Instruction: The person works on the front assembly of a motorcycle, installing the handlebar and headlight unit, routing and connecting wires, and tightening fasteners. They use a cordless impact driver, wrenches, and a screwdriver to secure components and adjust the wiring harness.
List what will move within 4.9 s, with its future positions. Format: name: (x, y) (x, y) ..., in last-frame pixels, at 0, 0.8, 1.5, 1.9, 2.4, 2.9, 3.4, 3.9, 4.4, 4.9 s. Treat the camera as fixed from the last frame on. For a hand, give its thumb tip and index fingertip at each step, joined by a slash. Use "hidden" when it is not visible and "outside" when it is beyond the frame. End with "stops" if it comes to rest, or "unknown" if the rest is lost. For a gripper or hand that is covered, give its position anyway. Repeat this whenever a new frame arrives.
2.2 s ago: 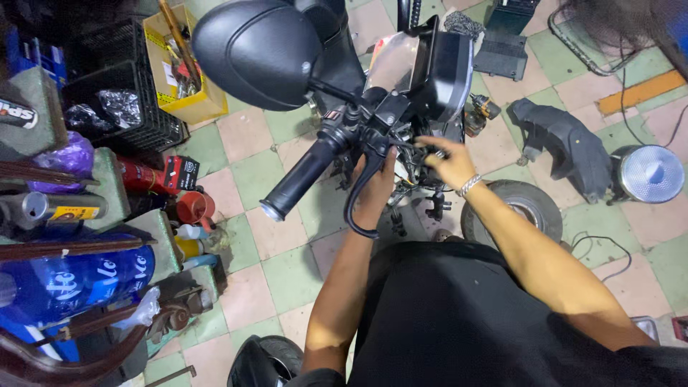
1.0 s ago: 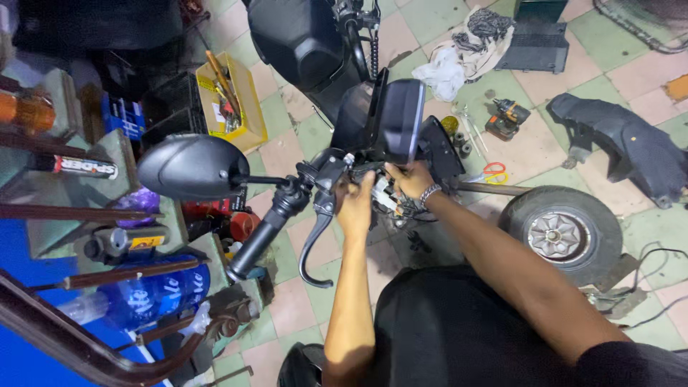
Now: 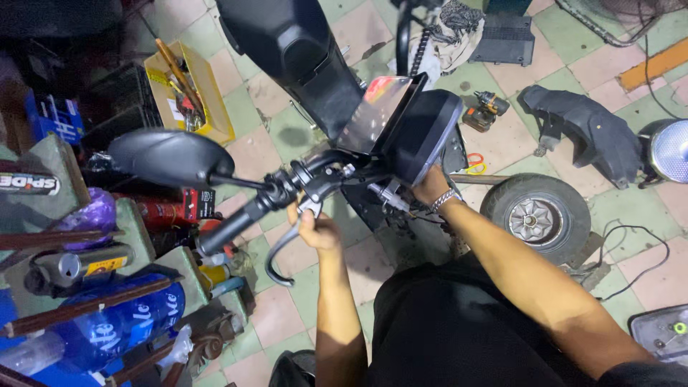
black handlebar and headlight assembly: (414, 131) (409, 102) (372, 125) (384, 127) (394, 149) (390, 145) (378, 133) (382, 132) (383, 143) (372, 167)
small silver bolt: hidden hidden hidden hidden hidden hidden (418, 182) (405, 164) hidden hidden
left hand: (305, 213)/(299, 189) (396, 173)/(391, 161) (367, 177)/(357, 190) (358, 225)/(324, 221) (264, 189)/(279, 184) (261, 180)/(285, 188) (395, 157)/(371, 161) (392, 161)/(376, 161) (404, 210)/(403, 210) (410, 91)/(399, 96)
right hand: (400, 175)/(398, 157) (398, 163)/(399, 154) (377, 173)/(376, 168) (372, 177)/(392, 182) (391, 167)/(390, 159) (406, 175)/(398, 154) (418, 167)/(412, 169) (411, 160)/(407, 154) (395, 176)/(400, 166) (394, 192)/(400, 185)

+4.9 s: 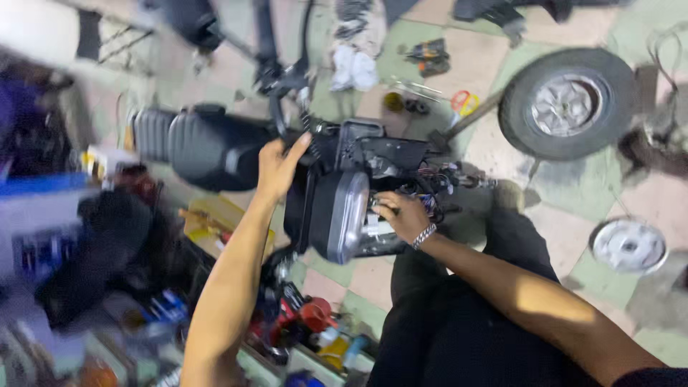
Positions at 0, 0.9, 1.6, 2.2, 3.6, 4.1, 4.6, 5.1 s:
black handlebar and headlight assembly: (331, 213) (319, 244) (298, 244) (289, 251) (312, 245) (317, 243) stops
small silver bolt: hidden (378, 232) hidden hidden (398, 220) (388, 228) (371, 235) (370, 230)
left hand: (306, 140)/(307, 144) (277, 151)/(299, 178) (261, 148)/(291, 176) (253, 152)/(277, 176) (275, 151)/(296, 172) stops
right hand: (375, 208)/(377, 197) (373, 236)/(377, 226) (253, 340)/(250, 334) (248, 345)/(242, 339) (403, 224)/(392, 225) (380, 231)/(381, 225) (362, 238)/(367, 231) (360, 235)/(371, 229)

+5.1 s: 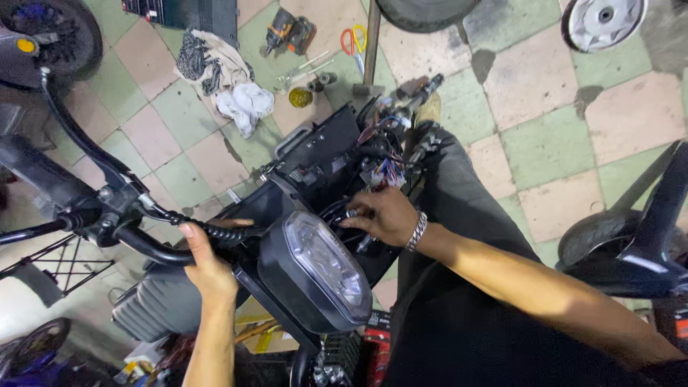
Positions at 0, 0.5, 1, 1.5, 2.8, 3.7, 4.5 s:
black handlebar and headlight assembly: (316, 271) (323, 269) (325, 285) (324, 276) (313, 281) (320, 274) (319, 267)
left hand: (184, 229)/(236, 228) (203, 224)/(240, 222) (228, 227)/(251, 221) (216, 219)/(250, 219) (192, 240)/(245, 229) (197, 225)/(247, 224) (191, 223)/(237, 222)
right hand: (346, 227)/(352, 212) (361, 219)/(355, 205) (361, 229)/(359, 216) (359, 221)/(358, 208) (395, 147)/(386, 155) (356, 217)/(358, 207) (355, 212)/(355, 203)

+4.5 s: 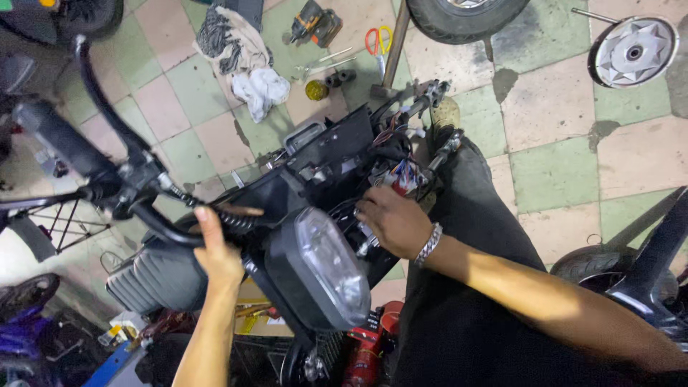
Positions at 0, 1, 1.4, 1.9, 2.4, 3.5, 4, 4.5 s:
black handlebar and headlight assembly: (317, 269) (290, 307) (287, 301) (275, 313) (279, 330) (295, 285) (294, 281) (301, 279)
small silver bolt: hidden (413, 258) (444, 181) hidden hidden (468, 177) (496, 173) hidden
left hand: (199, 210)/(242, 214) (166, 244)/(213, 241) (166, 241)/(220, 238) (153, 251)/(214, 252) (147, 263)/(207, 256) (178, 228)/(227, 228) (176, 221)/(219, 220) (180, 222)/(224, 221)
right hand: (360, 220)/(361, 210) (398, 250)/(399, 262) (435, 174)/(435, 167) (418, 171)/(417, 175) (416, 170)/(418, 177) (464, 181)/(463, 167) (488, 177)/(485, 159) (357, 221)/(349, 210)

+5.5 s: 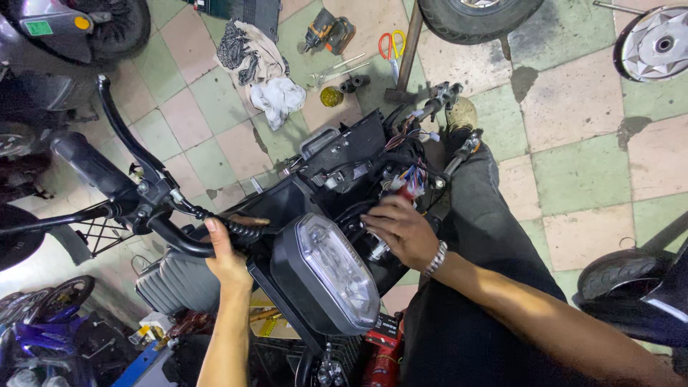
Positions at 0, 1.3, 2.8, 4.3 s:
black handlebar and headlight assembly: (323, 275) (290, 214) (244, 233) (244, 233)
left hand: (207, 223)/(247, 224) outside (365, 250)/(366, 239) (346, 203)/(346, 206)
right hand: (368, 234)/(363, 218) (378, 208)/(342, 180) (360, 179)/(325, 172) (444, 103)/(425, 107)

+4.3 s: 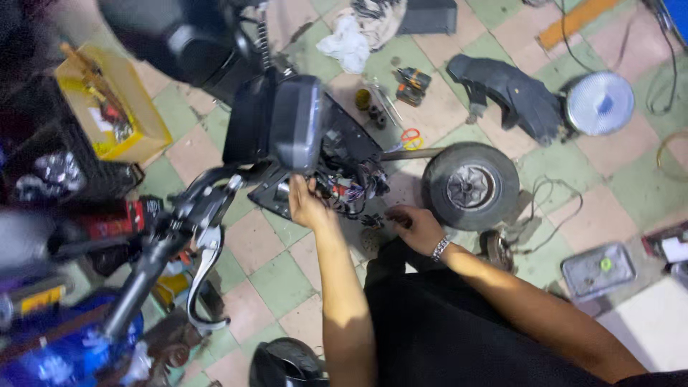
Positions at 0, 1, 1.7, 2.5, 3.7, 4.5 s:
left hand: (301, 177)/(298, 177) (425, 244)/(423, 244) (627, 218)/(620, 219) outside outside outside
right hand: (393, 224)/(388, 212) outside outside outside outside outside/(678, 328)

